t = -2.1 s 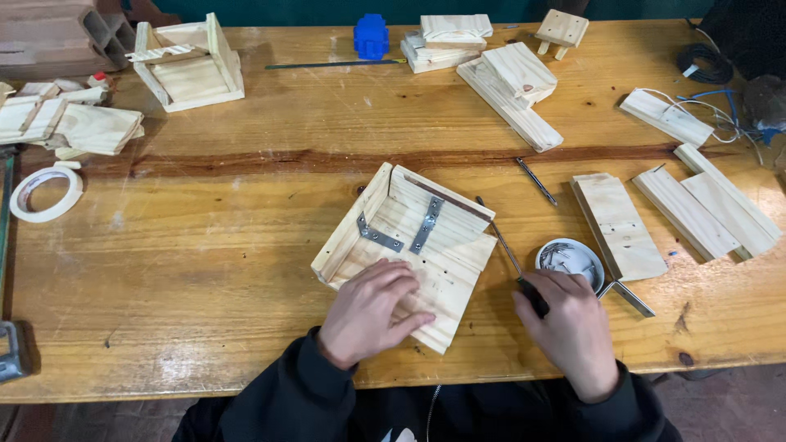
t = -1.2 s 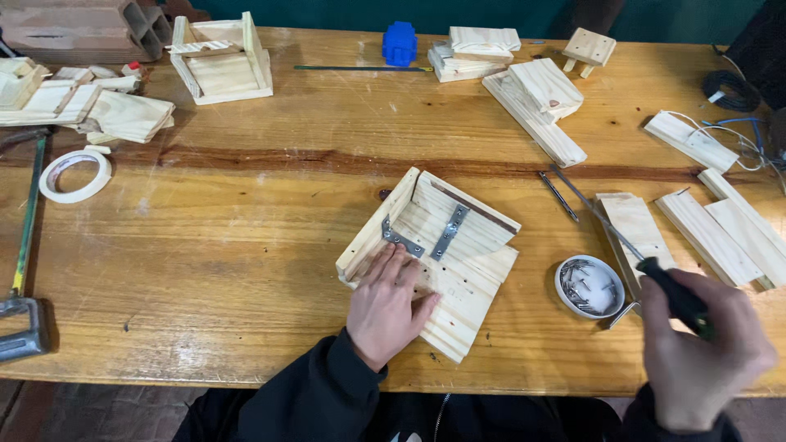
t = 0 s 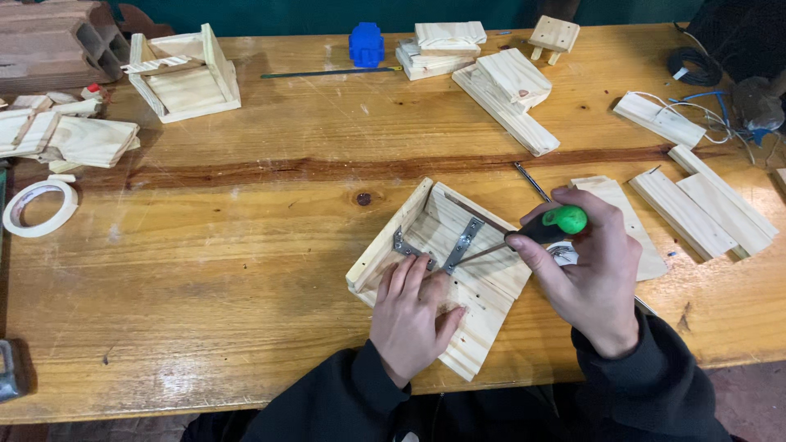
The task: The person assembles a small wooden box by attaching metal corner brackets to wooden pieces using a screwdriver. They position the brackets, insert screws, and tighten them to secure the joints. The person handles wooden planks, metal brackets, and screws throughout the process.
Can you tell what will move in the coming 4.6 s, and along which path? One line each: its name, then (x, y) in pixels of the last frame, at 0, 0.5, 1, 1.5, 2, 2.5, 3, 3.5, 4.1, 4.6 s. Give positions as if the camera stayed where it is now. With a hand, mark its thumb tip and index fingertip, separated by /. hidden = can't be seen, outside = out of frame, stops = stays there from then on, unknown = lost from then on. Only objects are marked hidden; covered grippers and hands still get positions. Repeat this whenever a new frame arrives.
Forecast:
black and green screwdriver: (516, 239) (518, 216) (490, 223) (502, 243) (511, 250) (520, 238) (530, 249) (523, 234) (509, 228) (506, 227)
right hand: (513, 241)/(561, 198) (485, 218)/(532, 164) (485, 200)/(503, 151) (490, 195)/(507, 169) (494, 175)/(506, 155) (499, 185)/(516, 153) (508, 205)/(519, 162) (521, 197)/(530, 155) (492, 189)/(526, 137) (514, 193)/(519, 142)

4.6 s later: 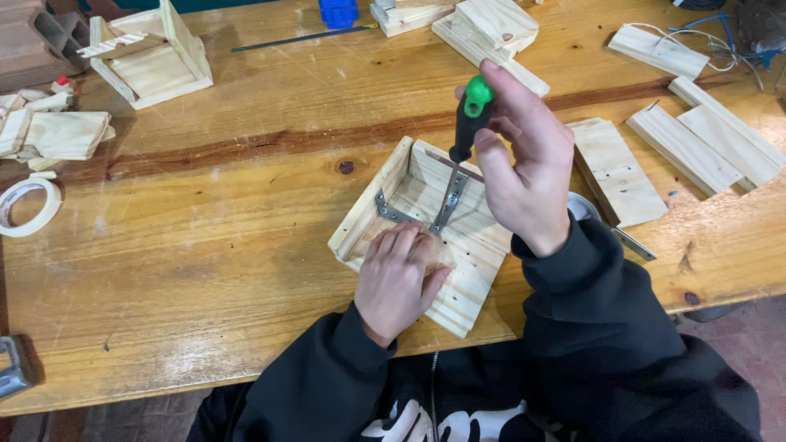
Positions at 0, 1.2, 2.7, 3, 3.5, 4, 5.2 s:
black and green screwdriver: (461, 153) (465, 169) (544, 232) (557, 216) (557, 216) (578, 222) (508, 155)
small metal screw: hidden hidden (464, 242) (479, 263) hidden hidden hidden
left hand: (449, 268)/(431, 241) (449, 271)/(431, 243) (468, 245)/(474, 240) (480, 261)/(492, 259) (456, 246)/(457, 233) (446, 239)/(440, 226) (449, 246)/(440, 225)
right hand: (489, 131)/(487, 70) (481, 144)/(480, 84) (529, 284)/(538, 263) (503, 262)/(500, 256) (566, 230)/(567, 226) (533, 260)/(543, 250) (502, 144)/(543, 95)

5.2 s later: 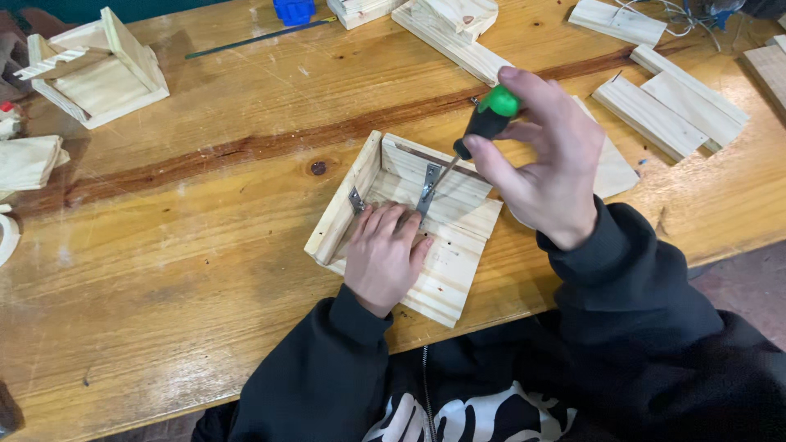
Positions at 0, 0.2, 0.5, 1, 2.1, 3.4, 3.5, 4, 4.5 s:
black and green screwdriver: (463, 149) (458, 144) (456, 135) (450, 134) (448, 136) (448, 129) stops
right hand: (469, 132)/(503, 79) (462, 129)/(488, 75) (480, 118)/(471, 54) (481, 118)/(462, 64) (457, 100)/(460, 62) (479, 90)/(478, 49) (461, 90)/(476, 56) (450, 77)/(471, 54) (460, 75)/(471, 44)

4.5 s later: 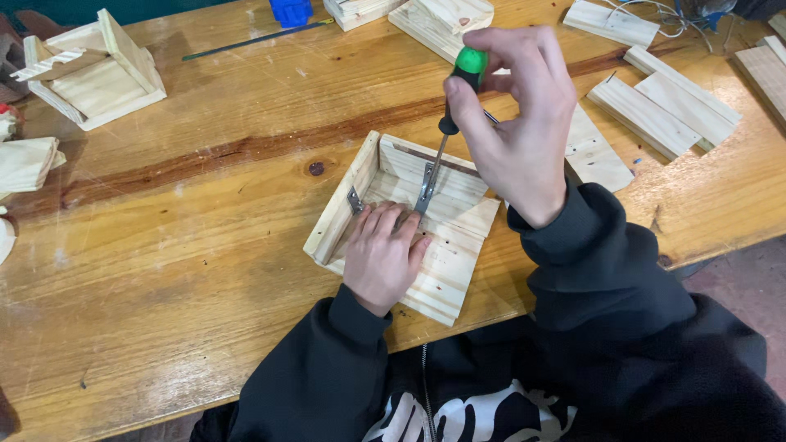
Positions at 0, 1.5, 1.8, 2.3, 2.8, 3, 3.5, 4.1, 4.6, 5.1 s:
black and green screwdriver: (448, 125) (587, 206) (603, 215) (548, 223) (529, 221) (533, 221) (537, 257) stops
small metal screw: hidden hidden hidden hidden (442, 217) (467, 233) (486, 250) hidden hidden hidden
left hand: (428, 238)/(417, 217) (429, 223)/(421, 204) (427, 210)/(419, 202) (426, 203)/(421, 200) (440, 220)/(440, 215) (467, 237)/(471, 231) (487, 251)/(496, 245) (430, 236)/(425, 231) (475, 280)/(437, 244) (472, 284)/(434, 238)
right hand: (456, 75)/(467, 45) (625, 214)/(665, 163) (607, 252)/(645, 246) (533, 263)/(555, 269) (517, 254)/(521, 253) (510, 257)/(516, 247) (491, 250)/(491, 250) (541, 198)/(543, 201) (452, 192)/(461, 139) (434, 183)/(436, 148)

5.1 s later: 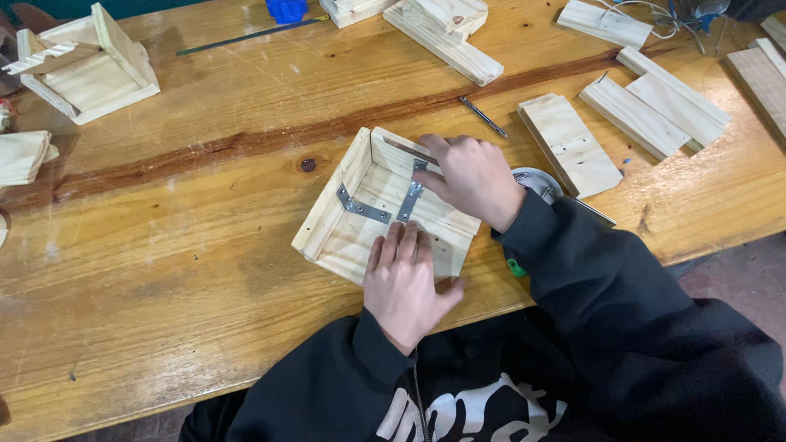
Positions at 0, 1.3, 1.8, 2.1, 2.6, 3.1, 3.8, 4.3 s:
black and green screwdriver: (512, 260) (512, 260) (512, 260) (512, 260) (499, 207) (503, 208) (493, 238) (483, 235)
wooden box base with attached wall: (384, 222) (349, 178) stops
dark-edged wooden panel with metal bracket: (420, 168) (441, 209) (434, 202) (430, 194) (383, 171) (382, 174) (367, 168) (362, 170)
left hand: (459, 279)/(422, 234) (437, 241)/(423, 179) (434, 221)/(417, 205) (420, 213)/(402, 204) (388, 196)/(368, 190) (382, 199)/(367, 188) (366, 197)/(347, 181) (360, 196)/(340, 179)
right hand: (423, 179)/(426, 144) (452, 219)/(447, 204) (439, 208)/(443, 184) (455, 196)/(455, 159) (489, 237)/(504, 221) (507, 226)/(511, 208) (505, 249)/(496, 227) (500, 233)/(477, 232)

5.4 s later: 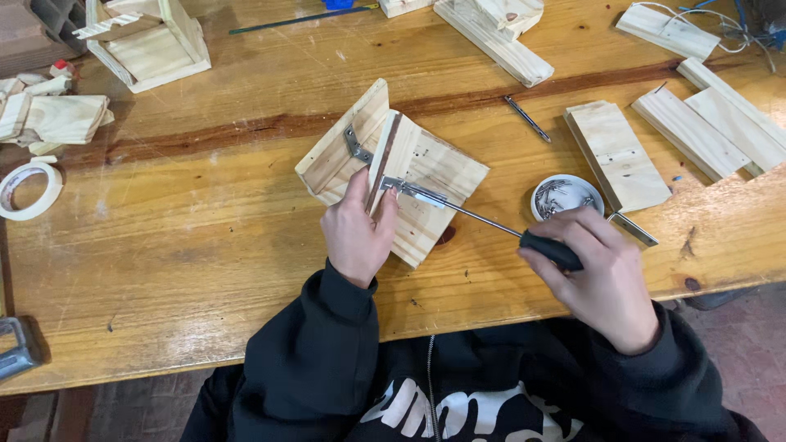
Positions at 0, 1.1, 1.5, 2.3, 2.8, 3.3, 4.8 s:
black and green screwdriver: (519, 236) (523, 236) (519, 238) (519, 239) (517, 238) (530, 238) (496, 163)
dark-edged wooden panel with metal bracket: (391, 162) (394, 163) (390, 161) (390, 162) (388, 160) (389, 162) (417, 173)
left hand: (390, 190)/(378, 180) (392, 191)/(379, 183) (390, 191)/(374, 177) (388, 190)/(372, 173) (387, 190)/(367, 171) (389, 189)/(377, 173) (412, 204)/(408, 185)
right hand: (523, 250)/(537, 232) (528, 246)/(542, 234) (537, 250)/(538, 238) (538, 249)/(531, 221) (537, 244)/(528, 224) (540, 247)/(539, 239) (430, 200)/(433, 201)

